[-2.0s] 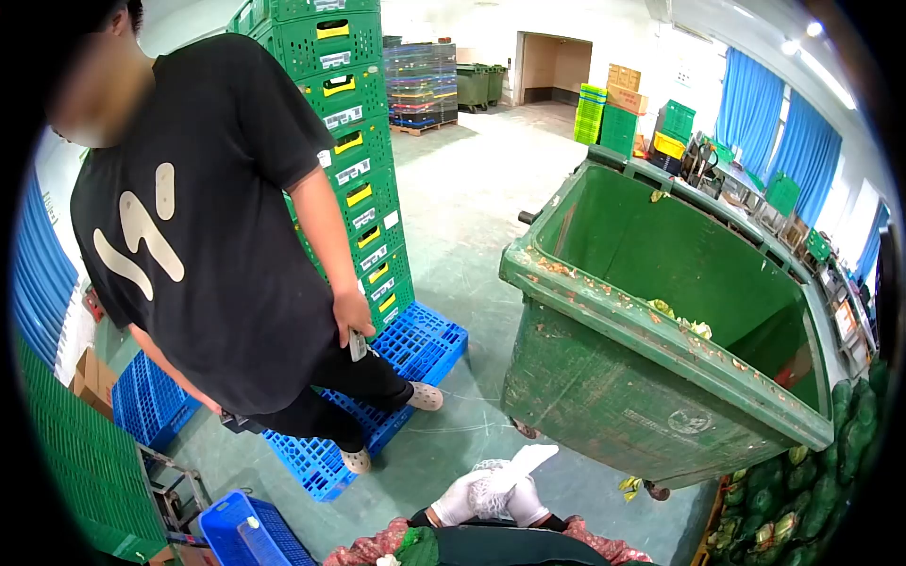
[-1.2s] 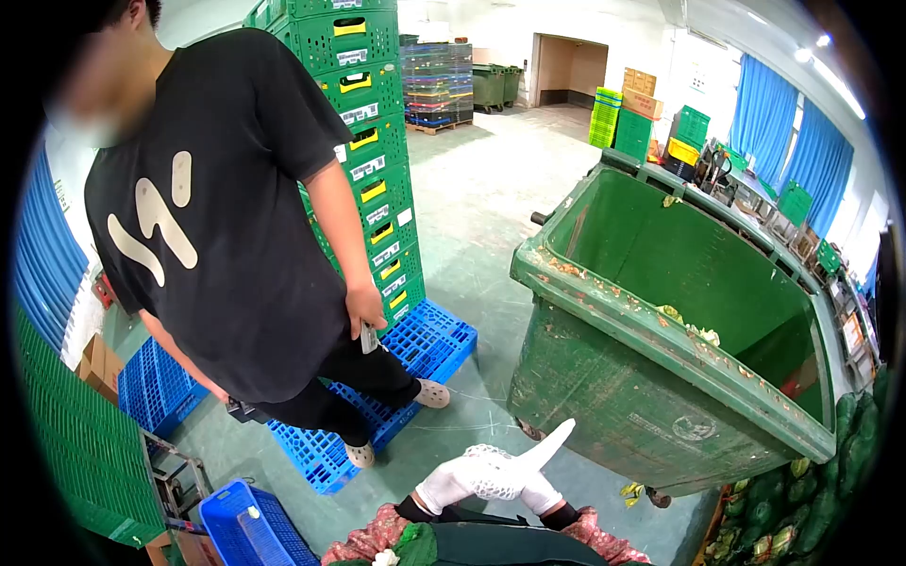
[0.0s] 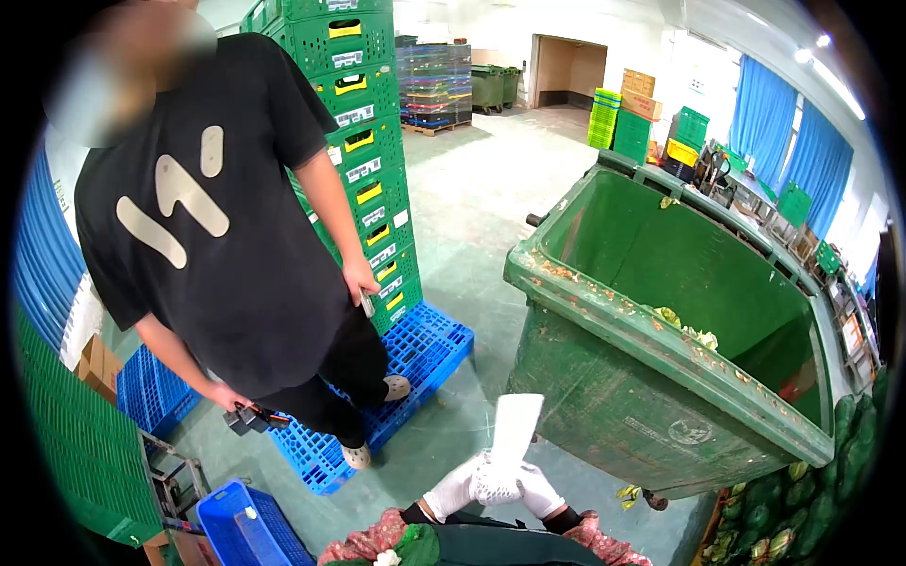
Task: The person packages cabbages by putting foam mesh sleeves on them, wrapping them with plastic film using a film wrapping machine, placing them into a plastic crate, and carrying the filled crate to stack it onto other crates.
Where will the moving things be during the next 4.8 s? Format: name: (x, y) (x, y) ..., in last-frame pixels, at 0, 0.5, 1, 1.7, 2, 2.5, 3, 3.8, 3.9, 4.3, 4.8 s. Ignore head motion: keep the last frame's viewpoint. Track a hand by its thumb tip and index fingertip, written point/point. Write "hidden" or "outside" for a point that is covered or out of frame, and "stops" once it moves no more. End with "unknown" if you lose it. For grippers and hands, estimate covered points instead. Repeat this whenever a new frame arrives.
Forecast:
white foam mesh sleeve: (505, 453) (507, 486) outside hidden hidden hidden hidden hidden hidden hidden hidden
left hand: (486, 467)/(501, 460) (521, 499)/(538, 499) outside unknown
right hand: (508, 468)/(497, 462) (541, 478)/(534, 473) outside unknown

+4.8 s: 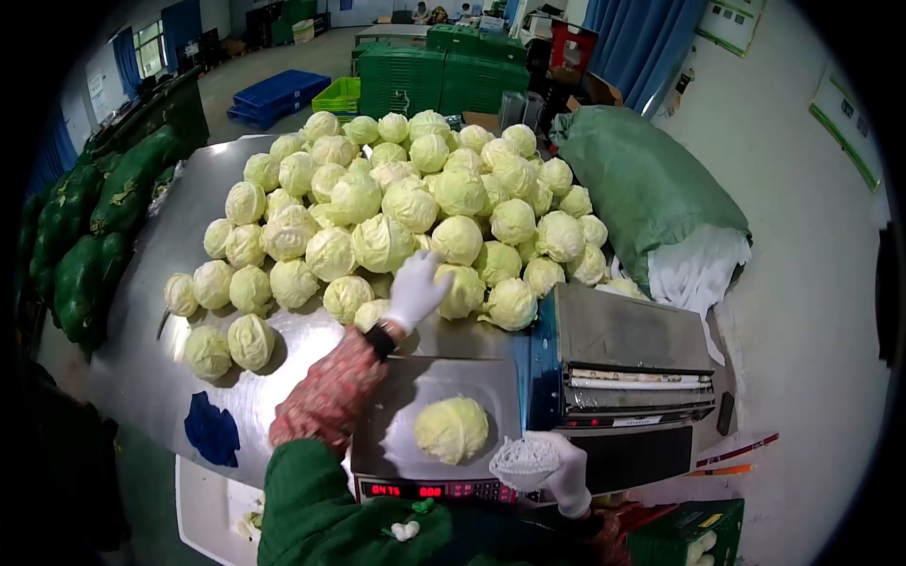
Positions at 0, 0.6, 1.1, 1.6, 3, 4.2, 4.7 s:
white foam mesh sleeve: (522, 463) (517, 473) (549, 451) (447, 476) (595, 447) (525, 455) (450, 545)
pale green cabbage: (452, 429) (452, 429) (452, 429) (451, 420) (527, 409) (311, 414) (287, 393)
pale green cabbage: (459, 194) (459, 194) (350, 365) (382, 435) stops
left hand: (451, 275)/(439, 257) (472, 249)/(449, 208) (361, 392)/(327, 336) (382, 461)/(342, 424) (269, 467)/(281, 451) (297, 422)/(272, 405) (442, 526)/(435, 492)
right hand: (520, 462)/(531, 436) (505, 478)/(512, 452) (550, 443)/(530, 433) (456, 463)/(484, 392) (581, 431)/(564, 403) (510, 448)/(503, 426) (456, 512)/(449, 502)

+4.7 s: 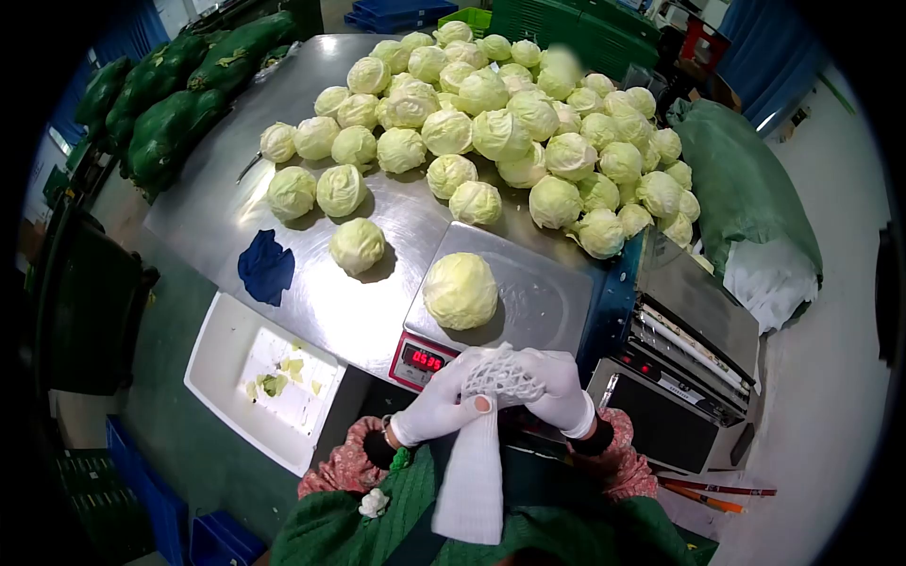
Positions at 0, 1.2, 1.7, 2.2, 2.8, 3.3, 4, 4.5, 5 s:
white foam mesh sleeve: (486, 417) (559, 412) (507, 410) (458, 304) (495, 342) (736, 363) (727, 323) (733, 322) (736, 322)
pale green cabbage: (460, 290) (460, 290) (460, 290) (460, 290) (487, 345) (741, 358) (726, 319) (731, 320) (736, 321)
left hand: (488, 390)/(493, 352) (496, 450)/(512, 435) (479, 428)/(497, 402) (406, 306)/(406, 309) (472, 320)/(492, 309) (716, 389)/(717, 370) (737, 297)/(726, 283) (727, 303)/(719, 289) (670, 320)/(677, 309)
right hand: (506, 381)/(505, 364) (539, 369)/(538, 356) (516, 351)/(519, 346) (508, 265)/(505, 250) (560, 295)/(546, 291) (752, 393)/(757, 355) (757, 302)/(733, 296) (761, 340)/(764, 331) (747, 382)/(745, 369)

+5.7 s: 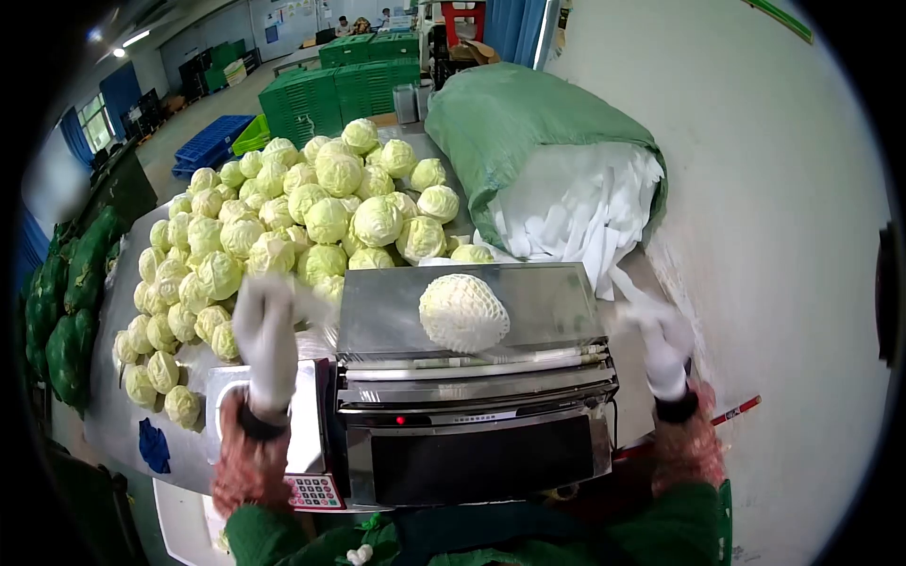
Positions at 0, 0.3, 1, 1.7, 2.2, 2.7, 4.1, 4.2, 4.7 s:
white foam mesh sleeve: (464, 313) (463, 310) (472, 485) (443, 507) (444, 532) (463, 559) hidden hidden hidden
pale green cabbage: (463, 313) (461, 310) (472, 484) (441, 507) (444, 532) (463, 559) hidden hidden hidden
clear plastic film sheet: (460, 323) (465, 323) (473, 471) (452, 498) (446, 524) (462, 558) hidden hidden hidden
left hand: (306, 283)/(315, 278) (415, 323)/(426, 274) (425, 483)/(442, 485) (337, 512)/(341, 520) (429, 479)/(438, 487) (381, 471)/(380, 439) (286, 400)/(299, 393) (267, 362)/(273, 354) (281, 254)/(259, 227)
right hand: (615, 315)/(601, 303) (508, 326)/(491, 279) (523, 464)/(509, 477) (562, 426)/(556, 443) (431, 472)/(434, 464) (427, 539)/(419, 534) (696, 521)/(701, 516) (698, 506)/(705, 496) (654, 424)/(650, 423)

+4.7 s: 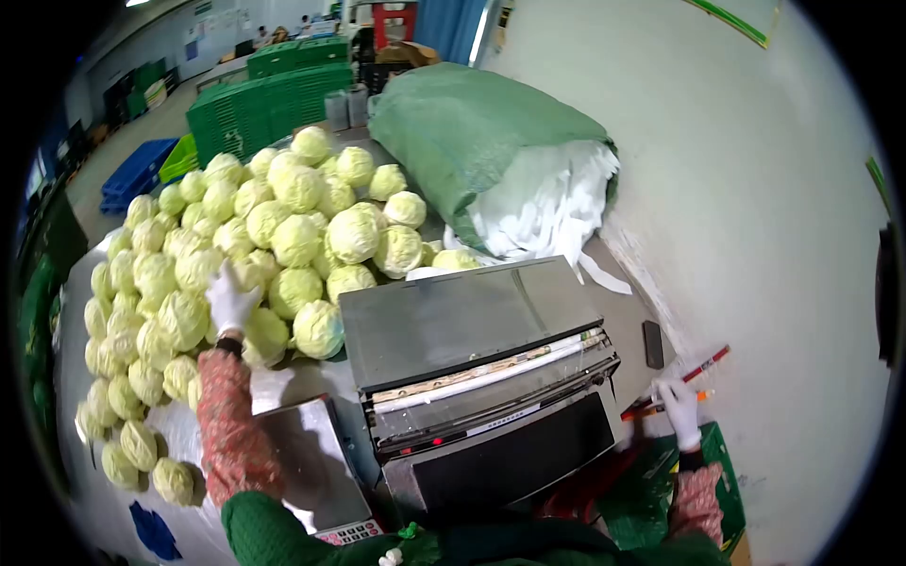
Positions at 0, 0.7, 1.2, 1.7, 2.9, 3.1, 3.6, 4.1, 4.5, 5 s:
pale green cabbage: (238, 282) (254, 487) (259, 467) (308, 461) (308, 461) (308, 461) (396, 516) (484, 419) (517, 308) (478, 313)
white foam mesh sleeve: (604, 277) (609, 284) (665, 263) (486, 482) (393, 528) (331, 501) (385, 527) (475, 434) (521, 320) (482, 316)
left hand: (257, 286)/(226, 257) (291, 499)/(241, 481) (297, 493)/(255, 466) (486, 503)/(443, 472) (348, 562)/outside (297, 538)/(290, 527) (341, 544)/(357, 516) (455, 472)/(455, 434) (484, 304)/(498, 293) (491, 288)/(474, 273)
right hand: (662, 383)/(657, 384) (585, 264)/(585, 250) (673, 290)/(672, 283) (490, 483)/(483, 465) (408, 514)/(409, 503) (340, 479)/(328, 466) (379, 492)/(368, 501) (575, 426)/(528, 382) (540, 359)/(582, 295) (524, 299)/(516, 277)

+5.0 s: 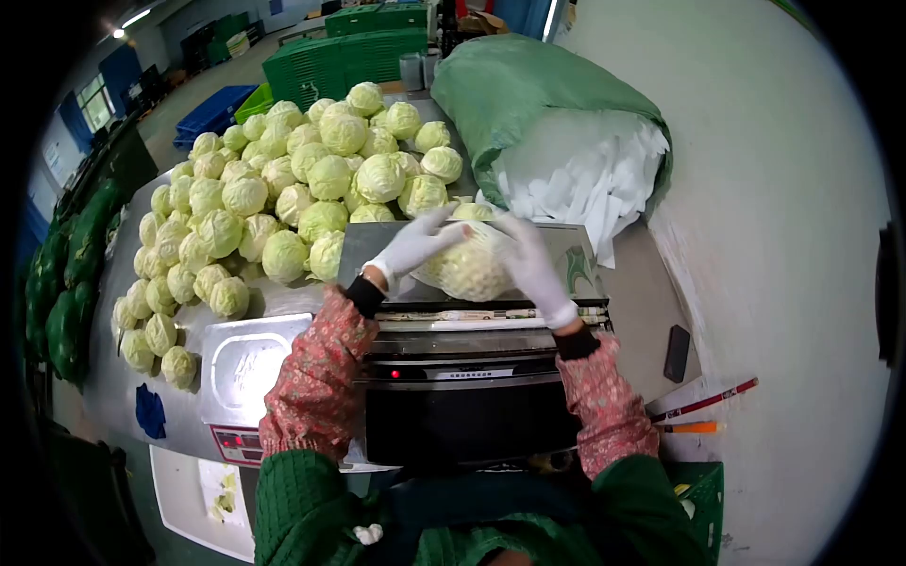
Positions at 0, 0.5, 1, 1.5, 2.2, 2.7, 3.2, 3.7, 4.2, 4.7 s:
pale green cabbage: (471, 262) (469, 255) (465, 255) (460, 251) (460, 251) (465, 362) (447, 423) (417, 468) (420, 497) (468, 543)
white foam mesh sleeve: (469, 263) (468, 256) (465, 256) (466, 251) (466, 251) (465, 363) (448, 423) (420, 468) (421, 497) (468, 543)
clear plastic film sheet: hidden hidden hidden (456, 324) (456, 250) (464, 350) (450, 407) (433, 457) (412, 491) (466, 544)
left hand: (464, 228)/(462, 217) (418, 225)/(430, 217) (451, 236)/(436, 215) (341, 317)/(367, 302) (372, 214)/(381, 202) (429, 383)/(431, 322) (355, 435)/(377, 446) (319, 471)/(323, 479) (409, 452)/(415, 456) (404, 477)/(411, 434)
right hand: (493, 243)/(494, 223) (500, 226)/(480, 229) (482, 242)/(473, 220) (572, 320)/(549, 304) (547, 236)/(533, 205) (504, 376)/(490, 314) (537, 449)/(528, 425) (557, 385)/(552, 393) (387, 414)/(383, 403) (424, 532)/(410, 525)

